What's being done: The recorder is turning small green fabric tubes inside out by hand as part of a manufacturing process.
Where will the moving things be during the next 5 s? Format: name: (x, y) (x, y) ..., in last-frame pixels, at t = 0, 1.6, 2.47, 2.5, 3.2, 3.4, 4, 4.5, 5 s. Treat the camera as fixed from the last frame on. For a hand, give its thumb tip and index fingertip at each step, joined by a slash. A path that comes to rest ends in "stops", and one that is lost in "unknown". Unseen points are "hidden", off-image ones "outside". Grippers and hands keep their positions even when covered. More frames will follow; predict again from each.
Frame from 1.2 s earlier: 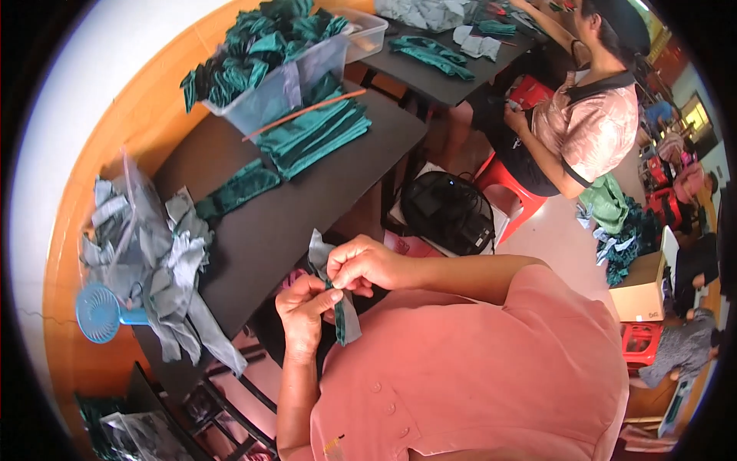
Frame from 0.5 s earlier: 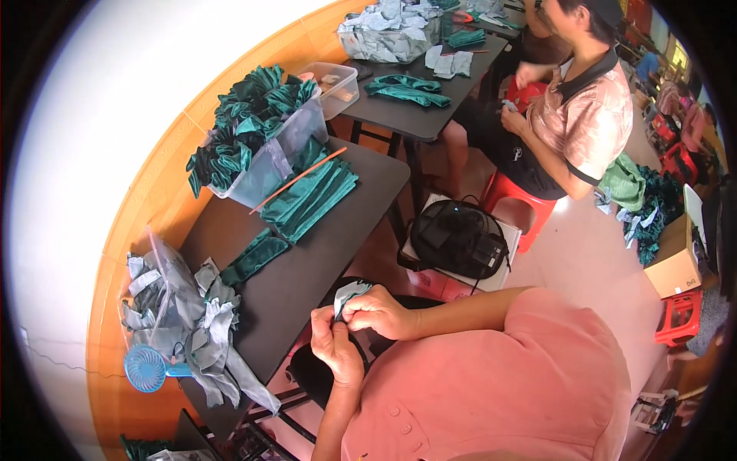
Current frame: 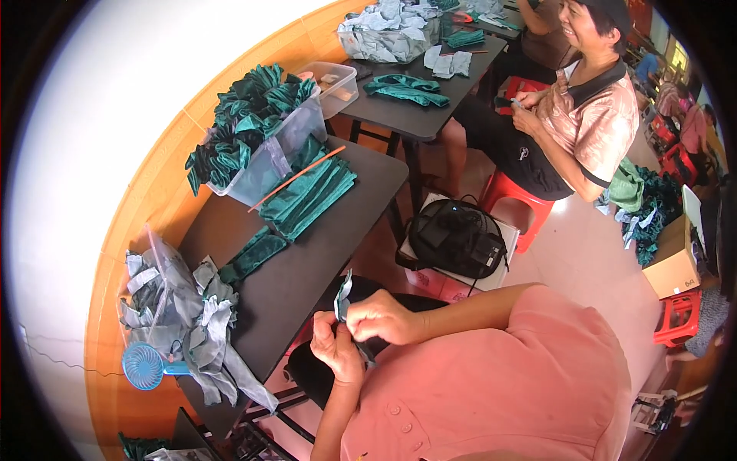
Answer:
green velvet fabric tube with grey reverse side: (343, 313) (323, 321) (332, 335) (333, 335) (349, 332) (350, 331) (347, 331) (345, 332) (323, 339)
left hand: (341, 322)/(343, 320) (324, 336)/(322, 321) (329, 334)/(326, 323) (328, 334)/(324, 323) (343, 333)/(345, 322) (347, 331)/(350, 320) (342, 329)/(345, 318) (341, 339)/(343, 324) (316, 333)/(308, 329)
right hand: (358, 336)/(363, 333) (337, 332)/(340, 325) (344, 326)/(345, 322) (345, 330)/(346, 326) (358, 329)/(361, 324) (361, 332)/(362, 326) (355, 331)/(355, 327) (351, 328)/(353, 323) (339, 317)/(344, 315)

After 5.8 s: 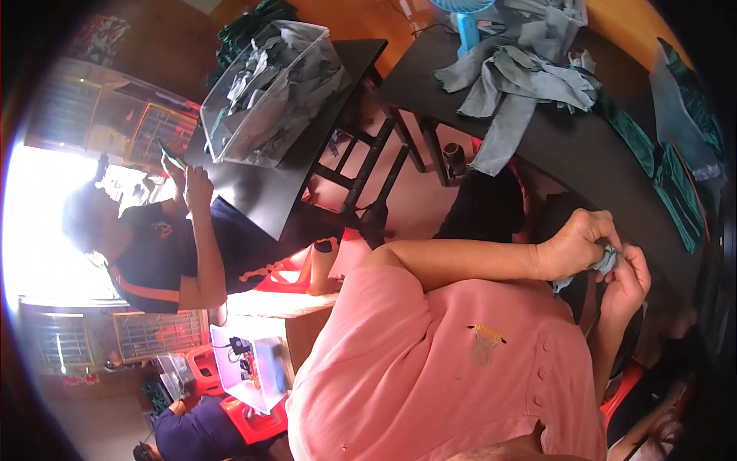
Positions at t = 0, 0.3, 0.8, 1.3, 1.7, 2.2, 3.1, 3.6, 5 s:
green velvet fabric tube with grey reverse side: (603, 262) (601, 261) (596, 254) (586, 257) (581, 252) (599, 227) (581, 277) (578, 265) (575, 232)
left hand: (602, 258)/(616, 257) (594, 259)/(612, 254) (587, 241)/(607, 241) (580, 244)/(599, 240) (577, 238)/(592, 233) (590, 223)/(601, 216) (584, 274)/(581, 281) (577, 254)/(568, 267) (581, 247)/(577, 269)
right hand: (619, 256)/(616, 257) (616, 262)/(618, 256) (601, 266)/(614, 265) (607, 255)/(606, 255) (603, 252)/(611, 260) (596, 235)/(617, 228) (577, 277)/(588, 265) (592, 263)/(595, 260) (586, 247)/(592, 258)

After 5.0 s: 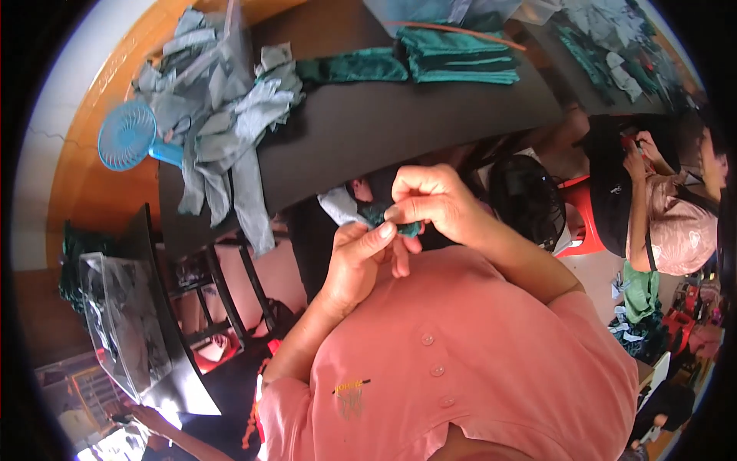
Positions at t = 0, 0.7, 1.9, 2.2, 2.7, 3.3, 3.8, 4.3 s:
green velvet fabric tube with grey reverse side: (371, 214) (446, 213) (473, 213) (459, 196) (454, 200) (442, 208) (443, 208) (456, 201)
left hand: (386, 222)/(410, 232) (435, 221)/(435, 201) (452, 193)/(467, 225) (447, 195)/(445, 189) (440, 208)/(434, 182) (428, 212)/(429, 183) (429, 210)/(439, 202) (448, 201)/(453, 190)
right hand: (393, 213)/(410, 213) (447, 200)/(467, 197) (479, 210)/(477, 188) (476, 229)/(476, 213) (466, 245)/(459, 247) (462, 197)/(457, 191) (461, 196)/(464, 193) (477, 193)/(480, 191)

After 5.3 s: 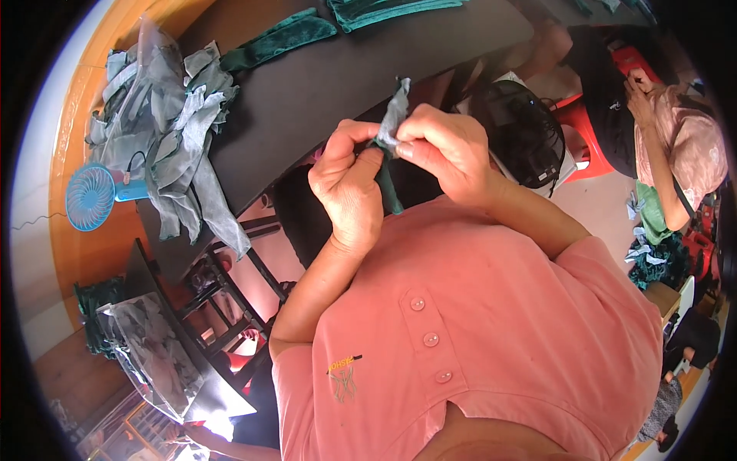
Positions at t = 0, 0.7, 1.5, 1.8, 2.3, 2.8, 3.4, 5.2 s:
green velvet fabric tube with grey reverse side: (387, 144) (392, 157) (390, 167) (398, 169) (390, 186) (382, 176) (335, 153) (352, 199)
left hand: (376, 153)/(381, 136) (383, 163)/(394, 144) (381, 166)/(397, 146) (392, 161)/(400, 139) (386, 175)/(394, 153) (378, 168)/(387, 148) (336, 154)/(335, 140) (335, 200)/(349, 191)
right hand: (404, 148)/(408, 143) (406, 173)/(413, 167) (422, 143)/(418, 139) (417, 150)/(414, 146) (406, 166)/(408, 149) (392, 161)/(396, 143) (352, 173)/(347, 136) (349, 177)/(356, 166)

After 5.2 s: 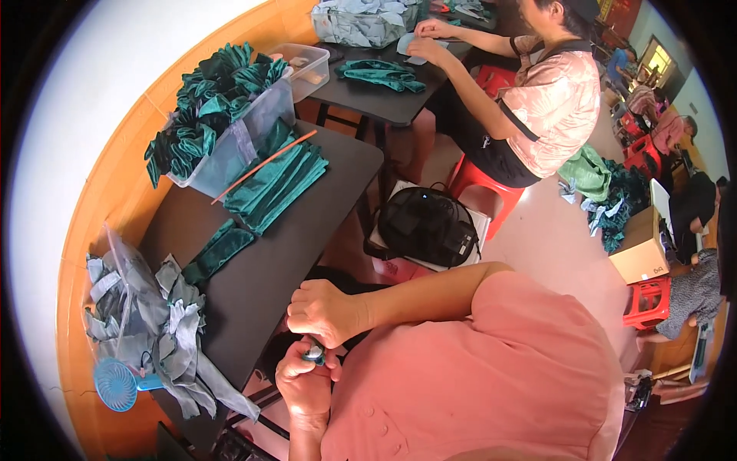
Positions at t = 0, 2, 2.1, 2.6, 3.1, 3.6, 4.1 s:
green velvet fabric tube with grey reverse side: (314, 353) (268, 312) (268, 311) (271, 302) (260, 300) (260, 313) (261, 310)
left hand: (302, 358)/(309, 349) (277, 310)/(301, 301) (276, 307)/(300, 297) (266, 308)/(289, 290) (265, 299)/(283, 285) (259, 306)/(277, 294) (269, 315)/(277, 304)
right hand: (307, 338)/(307, 329) (294, 284)/(290, 281) (294, 285)/(292, 282) (286, 291)/(292, 287) (281, 283)/(281, 278) (283, 297)/(283, 292) (295, 294)/(282, 288)

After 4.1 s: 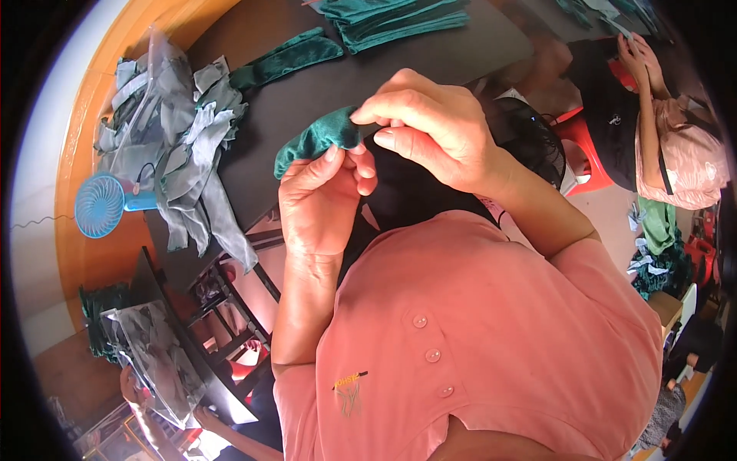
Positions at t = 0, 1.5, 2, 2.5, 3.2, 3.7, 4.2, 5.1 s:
green velvet fabric tube with grey reverse side: (322, 136) (373, 179) (383, 202) (409, 161) (420, 154) (403, 177) (407, 161) (286, 60)
left hand: (329, 148)/(347, 138) (417, 188)/(423, 195) (428, 234)/(424, 230) (419, 224)/(417, 203) (385, 223)/(386, 177) (343, 213)/(355, 203) (355, 188)/(351, 174) (210, 86)/(198, 66)
right hand: (381, 134)/(370, 117) (415, 174)/(430, 187) (421, 183)/(427, 183) (422, 129)/(430, 135) (438, 108)/(429, 112) (444, 132)/(448, 136) (492, 99)/(474, 106) (331, 70)/(336, 57)

